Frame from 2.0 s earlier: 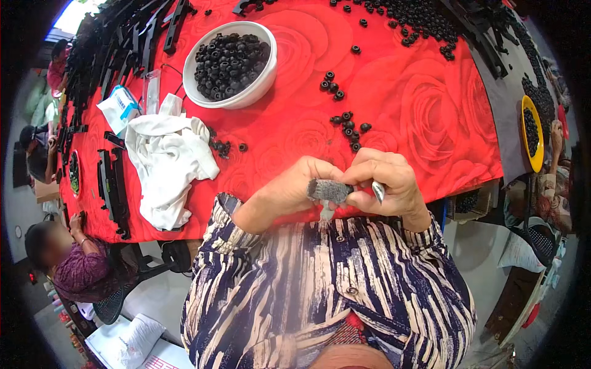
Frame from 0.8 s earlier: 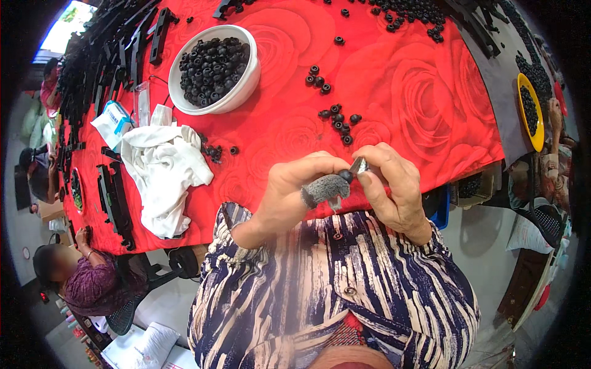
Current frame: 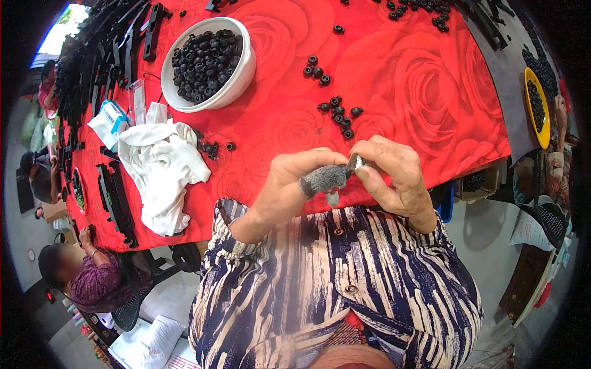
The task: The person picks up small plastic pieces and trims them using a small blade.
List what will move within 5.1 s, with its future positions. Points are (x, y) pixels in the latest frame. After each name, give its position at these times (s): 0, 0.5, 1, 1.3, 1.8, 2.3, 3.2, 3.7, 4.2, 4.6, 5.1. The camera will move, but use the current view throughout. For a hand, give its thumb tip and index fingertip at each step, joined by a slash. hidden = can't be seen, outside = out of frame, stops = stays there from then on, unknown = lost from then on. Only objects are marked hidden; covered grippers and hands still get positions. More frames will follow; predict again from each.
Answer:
small metal blade: (356, 163) (361, 171) (356, 180) (362, 150) (347, 145) (344, 151) (362, 175) (366, 193) (351, 148) (345, 146) (345, 147)
black plastic bead: (346, 171) (330, 148) (335, 152) (336, 151) (339, 153) (335, 151) (342, 166) (338, 161) (332, 155) stops
left hand: (333, 177)/(347, 164) (318, 147)/(331, 143) (322, 152)/(338, 153) (326, 155)/(336, 144) (331, 161)/(339, 145) (326, 158)/(337, 146) (327, 160)/(339, 161) (319, 160)/(340, 159) (318, 160)/(333, 146) stops
right hand: (359, 168)/(357, 154) (358, 187)/(353, 165) (333, 163)/(339, 146) (358, 160)/(353, 145) (351, 152)/(350, 143) (347, 158)/(345, 148) (338, 182)/(334, 159) (337, 176)/(341, 158) (353, 156)/(349, 144) (349, 152)/(348, 142) (348, 153)/(346, 142)

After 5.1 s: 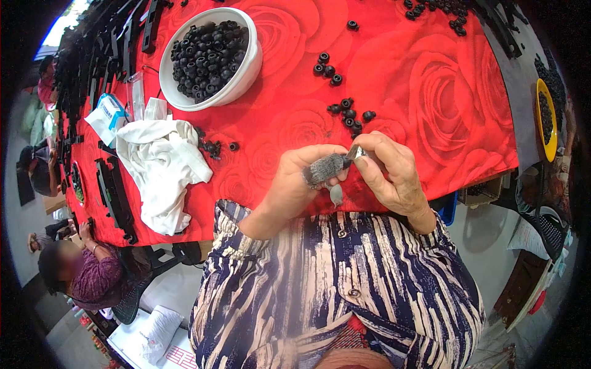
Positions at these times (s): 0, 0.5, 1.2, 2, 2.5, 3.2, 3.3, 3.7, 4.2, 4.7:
small metal blade: (356, 153) (355, 155) (364, 149) (374, 143) (386, 134) (370, 183) (369, 188) (379, 210) (380, 202) (369, 155)
black plastic bead: (333, 108) (333, 108) (333, 108) (333, 108) (335, 106) (352, 171) (353, 174) (356, 177) (351, 164) (355, 164)
left hand: (329, 163)/(345, 150) (333, 162)/(346, 151) (339, 156)/(352, 158) (184, 81)/(170, 61) (325, 112)/(328, 100) (333, 165)/(346, 158) (336, 171)/(352, 165) (341, 178)/(359, 167) (336, 169)/(352, 156) (343, 171)/(357, 159)
right hand: (358, 160)/(358, 149) (359, 161)/(358, 150) (348, 174)/(353, 149) (370, 149)/(373, 133) (377, 141)/(381, 129) (355, 179)/(351, 157) (356, 183)/(351, 159) (351, 189)/(361, 173) (359, 183)/(366, 166) (370, 162)/(371, 144)

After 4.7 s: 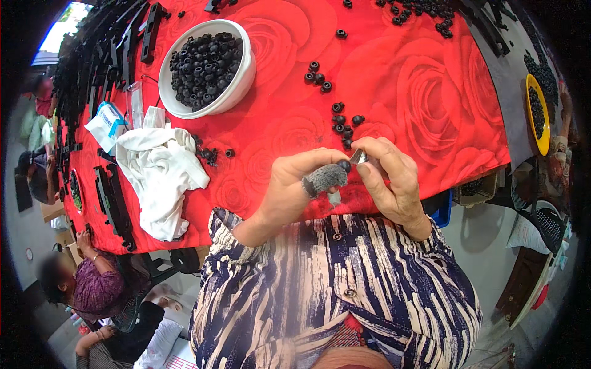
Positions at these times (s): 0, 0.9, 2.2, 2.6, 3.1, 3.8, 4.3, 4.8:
small metal blade: (358, 158) (355, 161) (367, 199) (369, 198) (370, 194) (354, 158) (355, 158) (362, 149)
black plastic bead: (344, 166) (345, 167) (349, 187) (345, 175) (341, 167) (342, 166) (343, 165) (336, 156)
left hand: (335, 173)/(347, 162) (331, 172)/(346, 162) (335, 179)/(345, 177) (330, 173)/(343, 164) (330, 172)/(340, 161) (328, 172)/(338, 158) (331, 170)/(341, 159) (324, 166)/(334, 151)
right hand: (360, 164)/(360, 147) (358, 168)/(356, 149) (351, 196)/(345, 176) (343, 184)/(345, 161) (343, 184)/(354, 169) (357, 165)/(355, 152) (356, 167)/(356, 152) (362, 156)/(362, 143)

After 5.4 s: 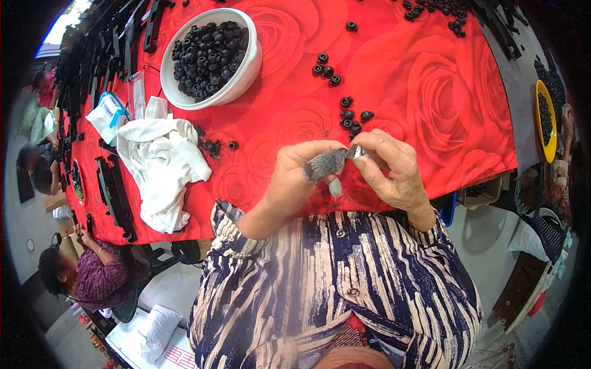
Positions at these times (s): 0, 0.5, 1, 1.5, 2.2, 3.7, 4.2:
small metal blade: (355, 152) (371, 183) (370, 165) (385, 166) (382, 166) (373, 169) (360, 160)
black plastic bead: (346, 124) (346, 124) (346, 124) hidden hidden (344, 172) (347, 169)
black plastic bead: (346, 102) (346, 102) (346, 102) (346, 102) (340, 89) stops
black plastic bead: (347, 114) (347, 114) (347, 114) (347, 114) (339, 98) stops
left hand: (328, 161)/(339, 147) (337, 157)/(349, 156) (172, 85)/(164, 62) (332, 125)/(336, 114) (338, 122)/(344, 109) (337, 177)/(348, 166) (338, 174)/(350, 162)
right hand: (359, 160)/(359, 144) (351, 170)/(352, 153) (354, 154)/(358, 148) (367, 152)/(372, 146) (365, 153)/(370, 146) (363, 181)/(367, 158) (362, 168)/(363, 154)

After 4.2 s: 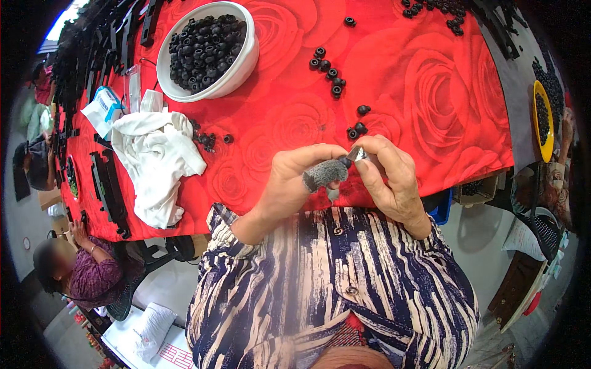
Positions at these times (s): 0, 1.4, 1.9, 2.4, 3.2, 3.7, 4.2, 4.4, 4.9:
small metal blade: (357, 154) (346, 174) (357, 176) (373, 174) (356, 156) (359, 147) (353, 149) (354, 150) (373, 157)
black plastic bead: (344, 162) (329, 143) (342, 162) (343, 165) (346, 164) (342, 157) (343, 157) (345, 155) (330, 143)
left hand: (334, 168)/(347, 157) (325, 150)/(334, 147) (330, 157)/(343, 159) (327, 164)/(342, 156) (330, 165)/(343, 152) (330, 159)/(343, 151) (330, 160)/(343, 151) (332, 161)/(344, 152) (321, 148)/(334, 144)
right hand: (359, 162)/(360, 149) (351, 178)/(349, 164) (343, 170)/(343, 151) (355, 182)/(363, 159) (359, 162)/(359, 151) (360, 156)/(362, 144) (356, 156)/(356, 146) (357, 158)/(357, 146) (359, 171)/(361, 156)

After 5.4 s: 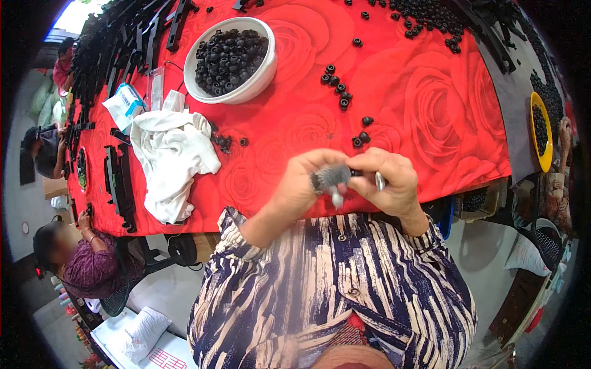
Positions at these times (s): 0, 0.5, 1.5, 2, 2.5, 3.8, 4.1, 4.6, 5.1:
small metal blade: (380, 181) (385, 211) (378, 178) (367, 172) (365, 170) (361, 160) (361, 161) (372, 155) (372, 201)
black plastic bead: (356, 173) (359, 189) (357, 183) (356, 179) (355, 176) (350, 168) (350, 168) (347, 163) (350, 171)
left hand: (336, 166)/(344, 163) (347, 185)/(359, 179) (345, 187)/(357, 176) (344, 184)/(357, 174) (343, 180)/(356, 171) (340, 172)/(350, 164) (340, 172)/(351, 165) (337, 168)/(347, 158) (335, 172)/(348, 173)
right hand: (348, 178)/(351, 162) (354, 200)/(358, 177) (377, 187)/(373, 168) (370, 179)/(367, 164) (368, 177)/(366, 162) (363, 167)/(361, 153) (365, 167)/(362, 153) (367, 169)/(365, 152) (351, 184)/(355, 169)

